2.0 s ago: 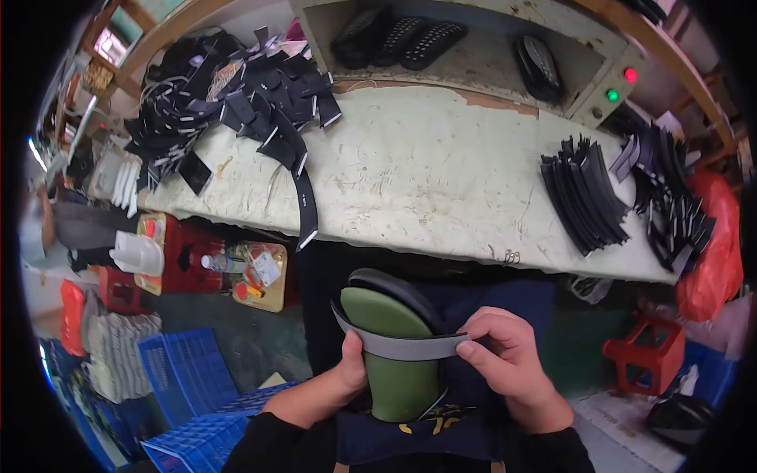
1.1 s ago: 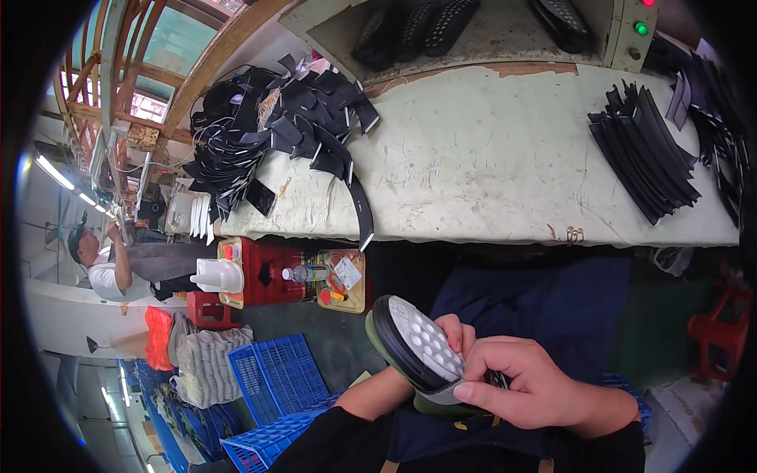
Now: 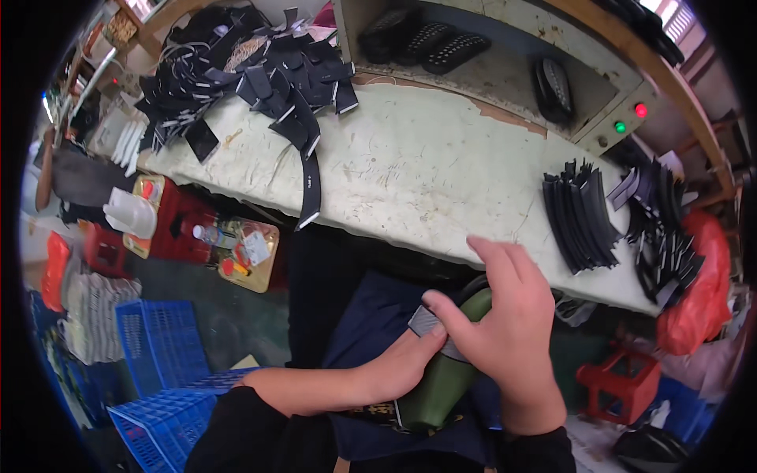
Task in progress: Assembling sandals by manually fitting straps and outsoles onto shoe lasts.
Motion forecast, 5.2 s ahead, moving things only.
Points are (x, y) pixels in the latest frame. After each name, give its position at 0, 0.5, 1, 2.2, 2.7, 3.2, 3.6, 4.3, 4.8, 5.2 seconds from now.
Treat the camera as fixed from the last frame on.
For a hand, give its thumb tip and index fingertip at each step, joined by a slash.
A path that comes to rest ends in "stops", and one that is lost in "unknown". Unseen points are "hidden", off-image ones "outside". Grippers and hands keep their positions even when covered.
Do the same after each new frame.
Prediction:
green shoe last: (450, 372) (429, 391) (418, 393) (408, 402) (399, 283) (392, 280) (407, 299) (373, 320) (371, 308) (353, 332)
black sandal sole with white studs: (471, 290) (445, 331) (428, 336) (443, 364) (421, 236) (411, 221) (437, 268) (393, 260) (396, 310) (376, 315)
plain grey strap: (438, 333) (441, 356) (438, 370) (453, 398) (406, 256) (399, 253) (414, 269) (376, 295) (375, 274) (365, 306)
grey strap with buckle: hidden hidden hidden hidden hidden (383, 70) (538, 247) (367, 349) (377, 349) (360, 365)
left hand: (447, 321)/(459, 318) (438, 342)/(415, 338) (434, 392)/(397, 378) (450, 384)/(494, 332) (366, 300)/(409, 284) (354, 295)/(403, 279) (378, 313)/(420, 299) (361, 326)/(398, 301) (343, 307)/(392, 292) (321, 319)/(399, 315)
right hand: (452, 288)/(488, 260) (454, 299)/(476, 302) (447, 329)/(467, 326) (435, 374)/(460, 369) (370, 148)/(366, 114) (407, 63)/(411, 57) (607, 205)/(592, 154) (408, 310)/(413, 280) (419, 372)/(424, 372) (402, 379)/(406, 384)

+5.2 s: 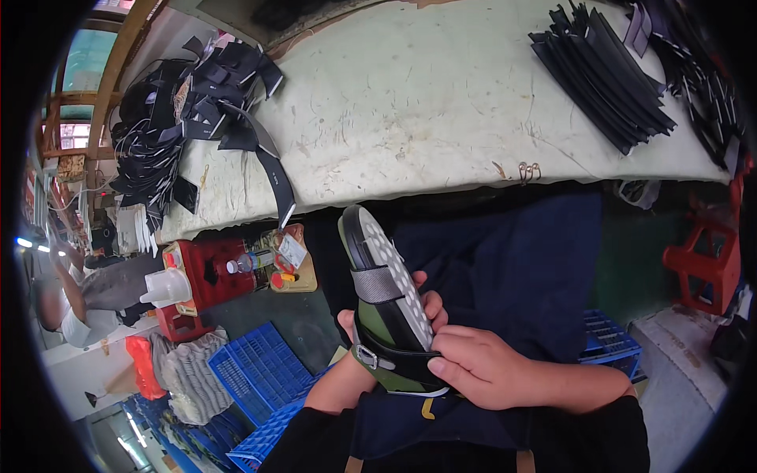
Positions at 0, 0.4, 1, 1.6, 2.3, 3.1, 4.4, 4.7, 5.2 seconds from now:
green shoe last: (373, 319) (375, 332) (374, 335) (372, 323) (369, 340) (398, 319) (487, 362) (491, 323) (494, 342)
black sandal sole with white studs: (393, 290) (393, 288) (391, 290) (390, 290) (385, 298) (424, 284) (472, 306) (464, 305) (468, 300)
plain grey strap: (376, 285) (376, 299) (377, 305) (371, 287) (363, 308) (416, 329) (501, 280) (477, 271) (497, 287)
grey strap with buckle: (384, 357) (391, 364) (394, 366) (392, 358) (394, 370) (398, 382) (515, 402) (506, 370) (479, 372)
left hand: (333, 318)/(421, 280) (332, 314)/(423, 283) (328, 313)/(425, 283) (336, 318)/(416, 286) (333, 333)/(410, 291) (363, 342)/(427, 280) (459, 375)/(441, 371) (492, 396)/(467, 392) (467, 382)/(446, 380)
right hand: (432, 366)/(444, 365) (433, 374)/(443, 371) (446, 369)/(448, 363) (447, 374)/(452, 375) (445, 379)/(461, 358) (496, 377)/(451, 273) (480, 232)/(505, 220) (456, 225)/(479, 215) (489, 253)/(510, 231)

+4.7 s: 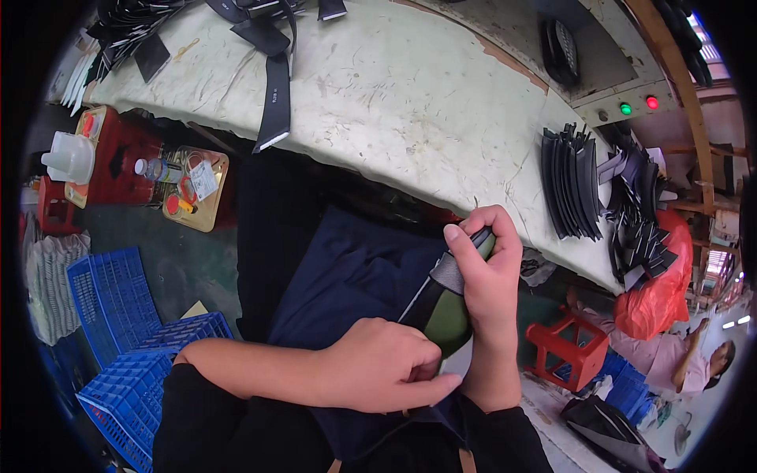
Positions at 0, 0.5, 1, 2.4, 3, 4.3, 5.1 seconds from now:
green shoe last: (450, 319) (446, 336) (428, 340) (444, 340) (436, 342) (427, 363) (451, 365)
black sandal sole with white studs: (428, 298) (429, 296) (406, 303) (420, 303) (422, 303) (425, 315) (445, 327)
plain grey strap: (450, 273) (461, 291) (443, 297) (458, 299) (457, 303) (463, 332) (491, 340)
grey strap with buckle: (457, 361) (428, 361) (407, 370) (457, 379) (422, 367) (402, 375) (412, 379)
left hand: (439, 383)/(408, 378) (406, 371)/(378, 366) (382, 386)/(353, 376) (452, 422)/(411, 401) (395, 385)/(366, 378) (380, 385)/(354, 371) (395, 381)/(433, 324)
right hand: (448, 230)/(470, 231) (467, 262)/(487, 252) (450, 272)/(471, 260) (467, 270)/(486, 262) (471, 275)/(490, 266) (486, 313)/(509, 302) (512, 323)/(527, 313)

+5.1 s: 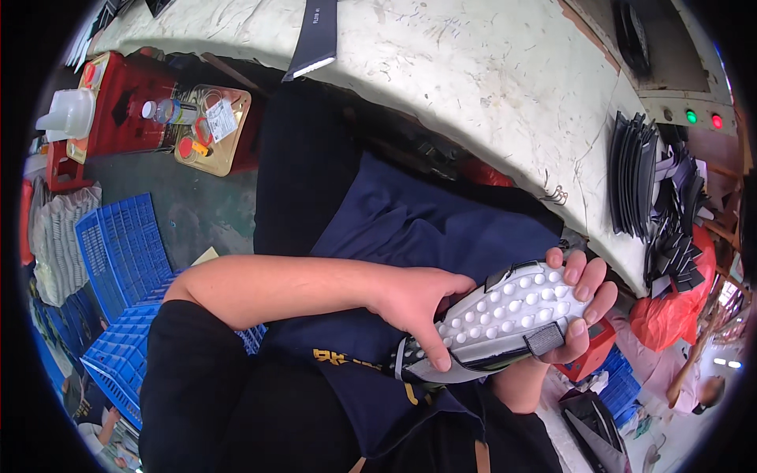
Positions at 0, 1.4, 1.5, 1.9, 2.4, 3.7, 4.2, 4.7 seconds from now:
green shoe last: (497, 362) (477, 370) (476, 373) (479, 370) (478, 372) (345, 216) (196, 155) (498, 117)
black sandal sole with white studs: (497, 317) (501, 314) (500, 318) (502, 316) (504, 316) (298, 190) (130, 179) hidden
plain grey strap: (544, 339) (557, 317) (557, 320) (557, 316) (559, 321) (303, 157) (119, 153) hidden
grey strap with buckle: (452, 372) (468, 360) (468, 363) (470, 360) (471, 364) (390, 275) (244, 173) (104, 61)
left hand: (432, 372)/(475, 304) (421, 372)/(465, 314) (422, 376)/(467, 320) (431, 375)/(467, 307) (433, 379)/(431, 363) (286, 283)/(410, 135) (142, 256)/(223, 60) unknown
right hand: (576, 329)/(589, 319) (582, 305)/(588, 294) (582, 309)/(588, 298) (579, 303)/(583, 293) (584, 309)/(590, 299) (500, 322)/(518, 175) (413, 335)/(430, 274) (515, 178)/(567, 152)

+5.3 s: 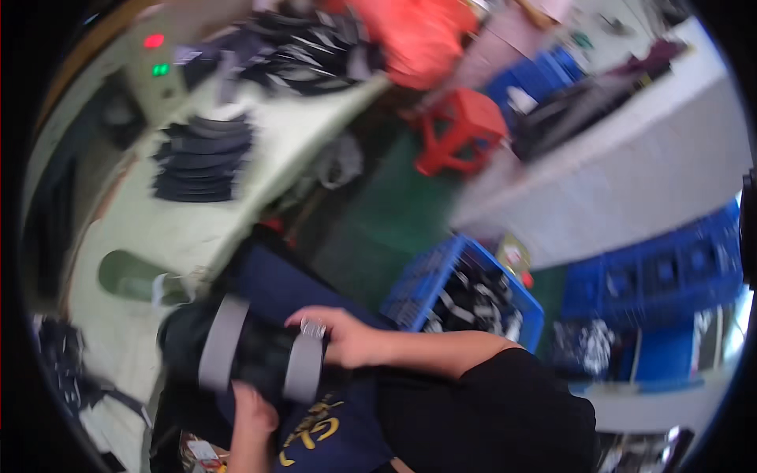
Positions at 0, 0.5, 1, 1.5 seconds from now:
black sandal sole with white studs: (248, 346) (519, 324) hidden hidden
black studded sole: (59, 216) (59, 216) (59, 216) (65, 195)
left hand: (221, 396)/(228, 319) (218, 375)/(223, 358) (247, 379)/(236, 365) (241, 378)/(241, 363)
right hand: (306, 357)/(283, 323) (526, 324)/(513, 320) (131, 209)/(122, 196) (76, 219)/(65, 195)

